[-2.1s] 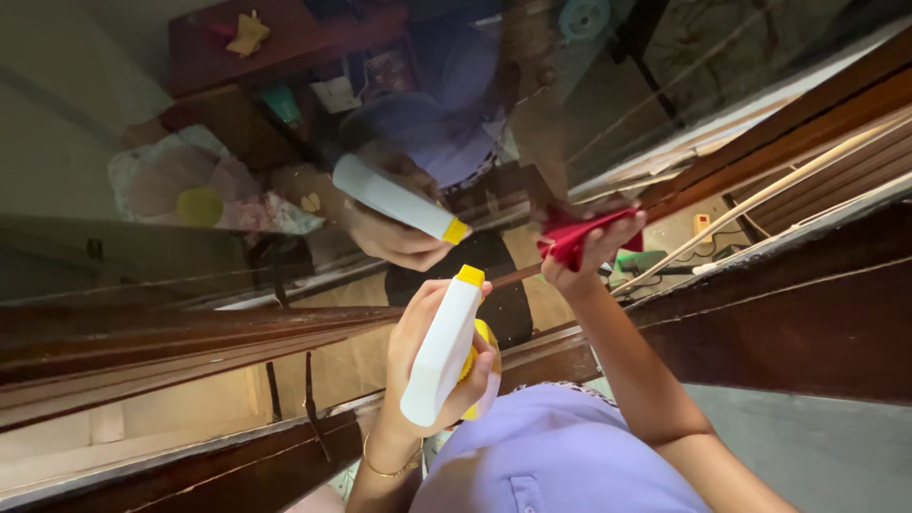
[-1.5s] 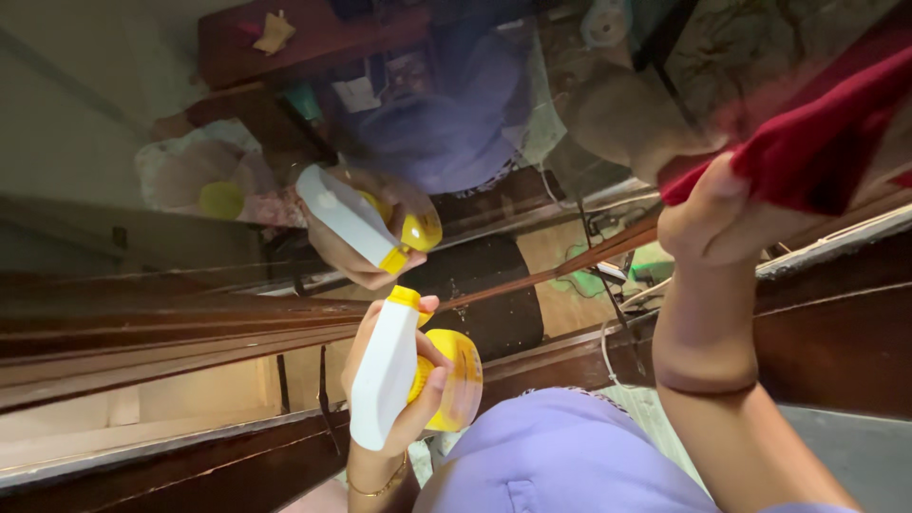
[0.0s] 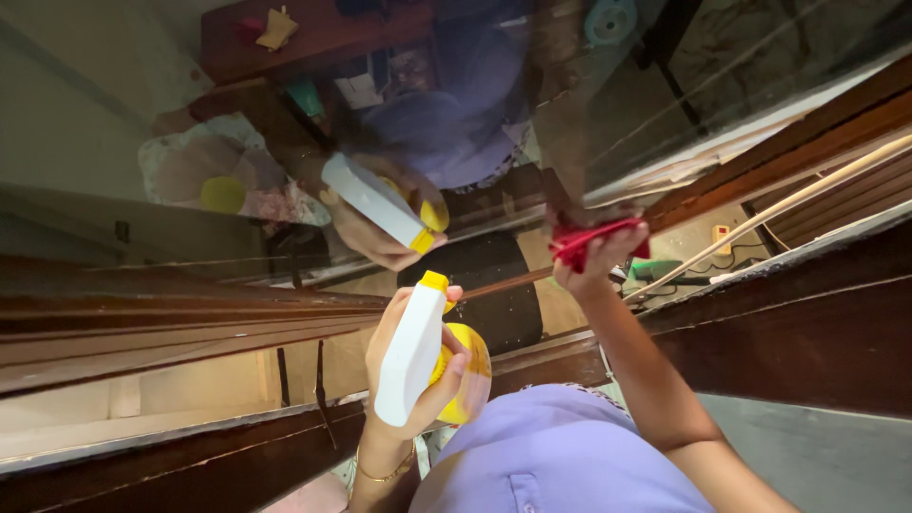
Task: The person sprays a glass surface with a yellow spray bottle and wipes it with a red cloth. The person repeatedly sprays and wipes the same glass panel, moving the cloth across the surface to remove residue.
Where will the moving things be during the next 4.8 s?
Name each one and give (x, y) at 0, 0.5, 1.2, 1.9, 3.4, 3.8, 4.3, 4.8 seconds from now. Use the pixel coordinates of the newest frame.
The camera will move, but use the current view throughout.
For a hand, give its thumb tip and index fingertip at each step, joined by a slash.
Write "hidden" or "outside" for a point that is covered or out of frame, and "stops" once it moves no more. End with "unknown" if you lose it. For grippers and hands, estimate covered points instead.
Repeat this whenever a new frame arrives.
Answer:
yellow spray bottle with white head: (435, 361) (423, 374) (379, 400) (378, 395) (357, 377) (339, 379) (307, 392) (305, 390)
red cloth: (594, 242) (699, 175) (446, 236) outside (417, 189) outside outside (442, 218)
left hand: (458, 356)/(447, 296) (447, 366)/(432, 308) (410, 389)/(387, 327) (406, 384)/(381, 323) (379, 370)/(363, 302) (366, 372)/(340, 306) (338, 379)/(304, 311) (333, 381)/(299, 313)
right hand: (566, 253)/(602, 237) (636, 196)/(722, 169) (414, 257)/(387, 240) (560, 21)/outside (372, 218)/(314, 181) (441, 54)/outside (483, 14)/outside (398, 251)/(363, 223)

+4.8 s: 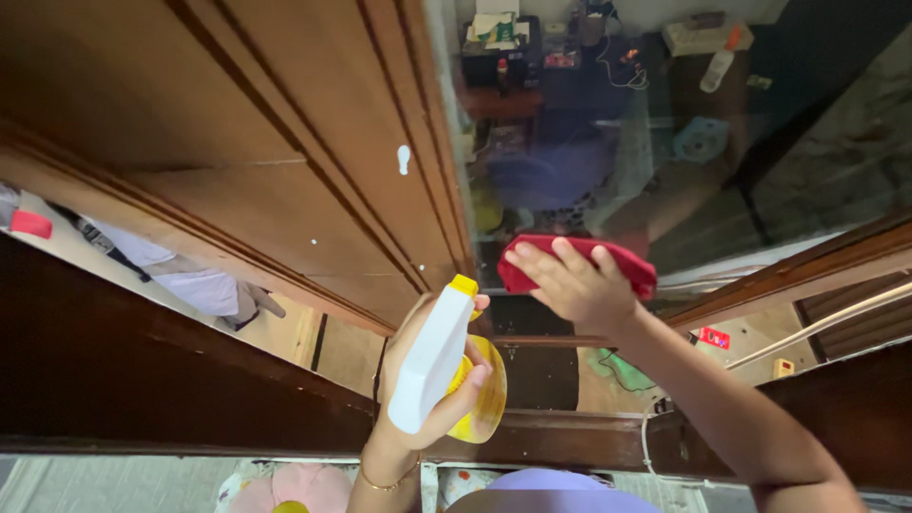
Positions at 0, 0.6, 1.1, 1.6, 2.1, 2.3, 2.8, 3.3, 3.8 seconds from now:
yellow spray bottle with white head: (455, 370) (454, 378) (450, 380) (455, 377) (454, 378) (449, 375) (452, 375) (470, 362) (504, 356)
red cloth: (577, 265) (689, 48) (564, 247) (588, 124) (548, 223) (548, 247) (765, 64) (632, 185) (788, 126)
left hand: (476, 372)/(472, 303) (480, 375)/(472, 310) (475, 378)/(471, 314) (482, 376)/(473, 313) (477, 378)/(470, 313) (476, 377)/(465, 310) (477, 375)/(467, 309) (497, 365)/(495, 297) (531, 357)/(536, 291)
right hand: (522, 281)/(509, 247) (662, 70)/outside (516, 268)/(485, 236) (524, 194)/(502, 121) (500, 243)/(488, 211) (513, 258)/(494, 233) (616, 106)/(622, 37) (556, 214)/(544, 175) (684, 167)/(741, 109)

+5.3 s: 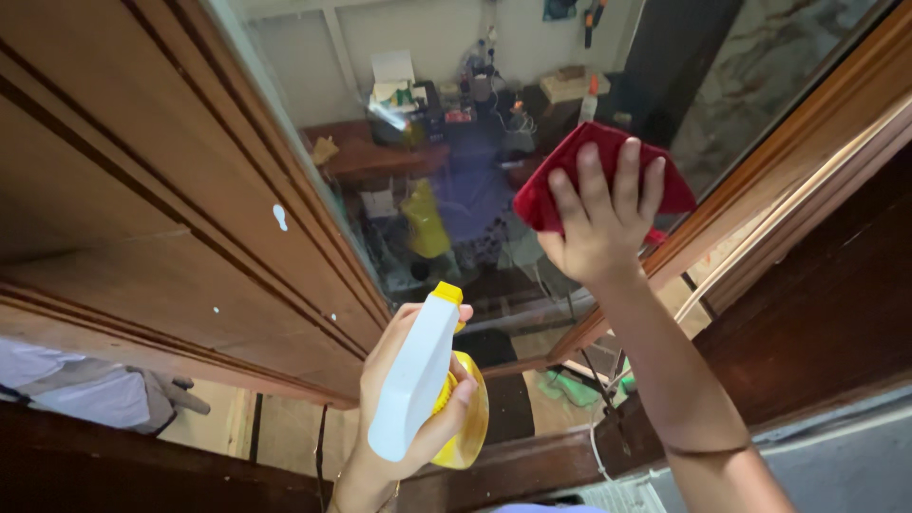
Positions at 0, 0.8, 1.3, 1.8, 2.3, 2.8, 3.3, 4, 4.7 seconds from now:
yellow spray bottle with white head: (435, 388) (431, 378) (425, 365) (396, 368) (371, 379) (315, 402) (307, 401) (331, 401) (336, 403)
red cloth: (601, 181) (599, 62) (687, 28) outside (689, 12) (632, 10) (543, 5) (428, 195) (414, 216)
left hand: (462, 385)/(461, 317) (463, 381)/(464, 303) (462, 365)/(457, 281) (430, 368)/(425, 285) (404, 378)/(392, 292) (350, 394)/(332, 308) (347, 393)/(326, 310) (360, 397)/(342, 319) (368, 398)/(358, 328)
right hand: (545, 210)/(573, 154) (538, 119)/(568, 29) unknown

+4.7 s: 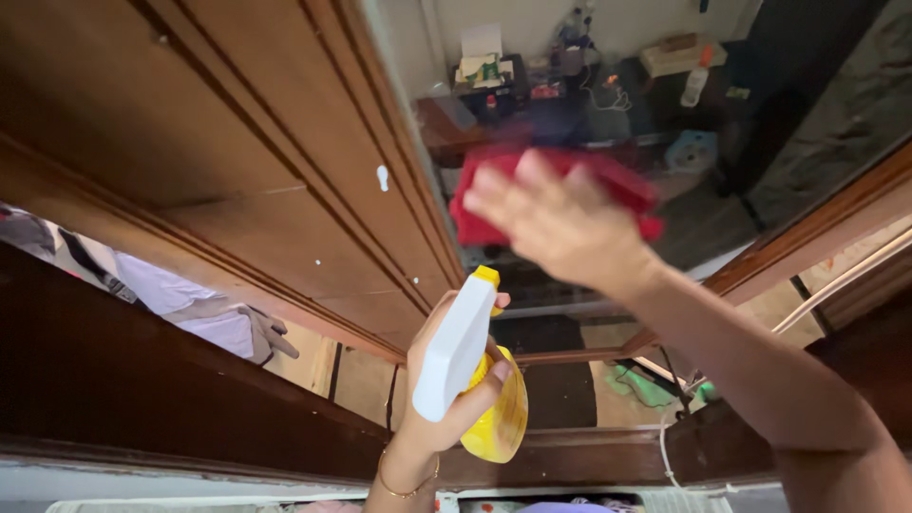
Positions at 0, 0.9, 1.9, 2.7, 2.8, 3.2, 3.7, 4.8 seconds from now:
yellow spray bottle with white head: (472, 369) (501, 380) (533, 398) (543, 418) (515, 415) (475, 405) (485, 409) (503, 405)
red cloth: (553, 192) (575, 244) (702, 259) (705, 257) (717, 251) (666, 277) (731, 263) (725, 242)
left hand: (500, 369)/(497, 300) (526, 381)/(530, 320) (548, 396)/(533, 363) (558, 424)/(544, 385) (530, 409)/(518, 380) (484, 389)/(460, 360) (500, 395)/(478, 362) (518, 394)/(499, 359)
right hand: (509, 224)/(479, 189) (529, 271)/(514, 238) (659, 278)/(689, 250) (663, 278)/(699, 252) (680, 270)/(726, 245) (626, 304)/(654, 281) (679, 270)/(764, 262) (671, 260)/(777, 241)

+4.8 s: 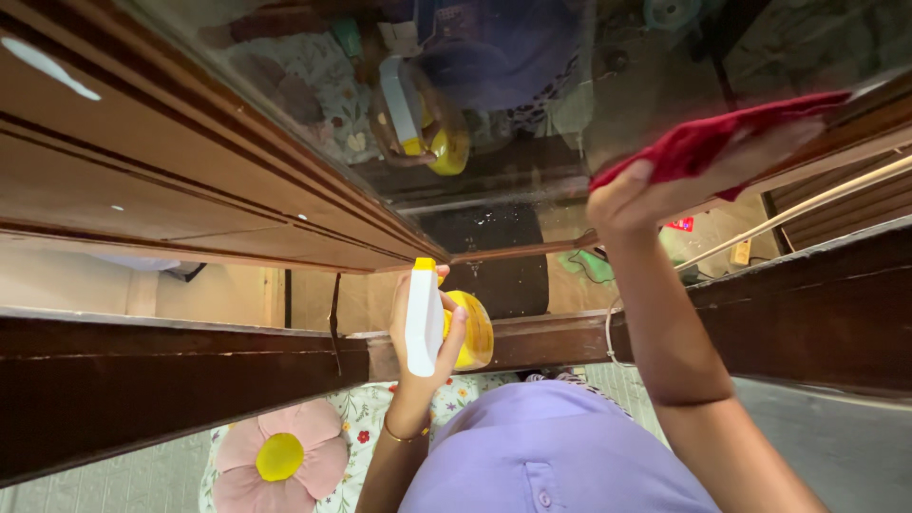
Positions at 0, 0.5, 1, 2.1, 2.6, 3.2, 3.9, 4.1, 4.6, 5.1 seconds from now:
yellow spray bottle with white head: (443, 322) (451, 320) (437, 323) (391, 330) (372, 322) (411, 326) (428, 317) (431, 322) (427, 328) (422, 323)
red cloth: (712, 143) (619, 196) (658, 154) (532, 176) (654, 159) (530, 209) (703, 136) (578, 172) (683, 167) (517, 195)
left hand: (460, 309)/(439, 273) (469, 306)/(449, 270) (453, 311)/(431, 273) (412, 319)/(389, 281) (392, 313)/(370, 271) (426, 312)/(400, 274) (448, 308)/(420, 261) (451, 313)/(426, 266) (447, 318)/(423, 273) (442, 314)/(417, 270)
right hand: (644, 162)/(774, 145) (592, 207)/(652, 198) (596, 176)/(696, 157) (492, 198)/(511, 169) (628, 165)/(700, 168) (489, 226)/(501, 201) (643, 162)/(743, 149) (530, 199)/(574, 173) (644, 176)/(706, 169) (473, 225)/(493, 192)

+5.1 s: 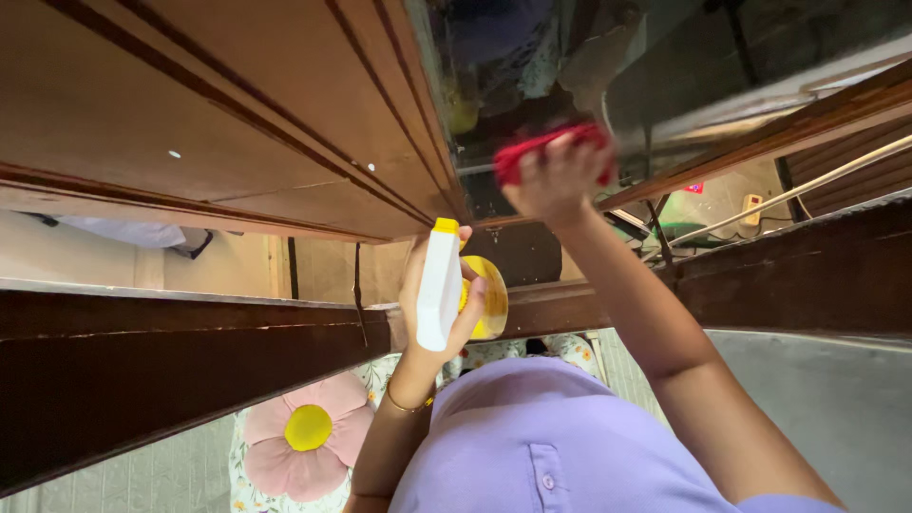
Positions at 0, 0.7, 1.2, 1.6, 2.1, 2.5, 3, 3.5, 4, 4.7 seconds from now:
yellow spray bottle with white head: (456, 289) (450, 290) (440, 291) (444, 296) (442, 300) (435, 301) (435, 296) (430, 298) (439, 302) (440, 305)
red cloth: (553, 154) (703, 94) (515, 156) (546, 64) (529, 129) (527, 142) (535, 73) (527, 155) (529, 108) (553, 116)
left hand: (477, 280)/(450, 234) (471, 279)/(444, 235) (460, 280)/(432, 237) (466, 287)/(439, 243) (464, 293)/(443, 249) (456, 296)/(434, 248) (458, 288)/(431, 243) (455, 290)/(425, 245) (462, 292)/(438, 249) (459, 295)/(435, 252)
right hand: (504, 189)/(528, 150) (632, 124)/(788, 91) (473, 182)/(465, 150) (494, 130)/(504, 50) (479, 173)/(475, 120) (490, 160)/(475, 135) (483, 134)/(481, 59) (487, 178)/(464, 153) (482, 161)/(470, 99) (517, 150)/(518, 110)

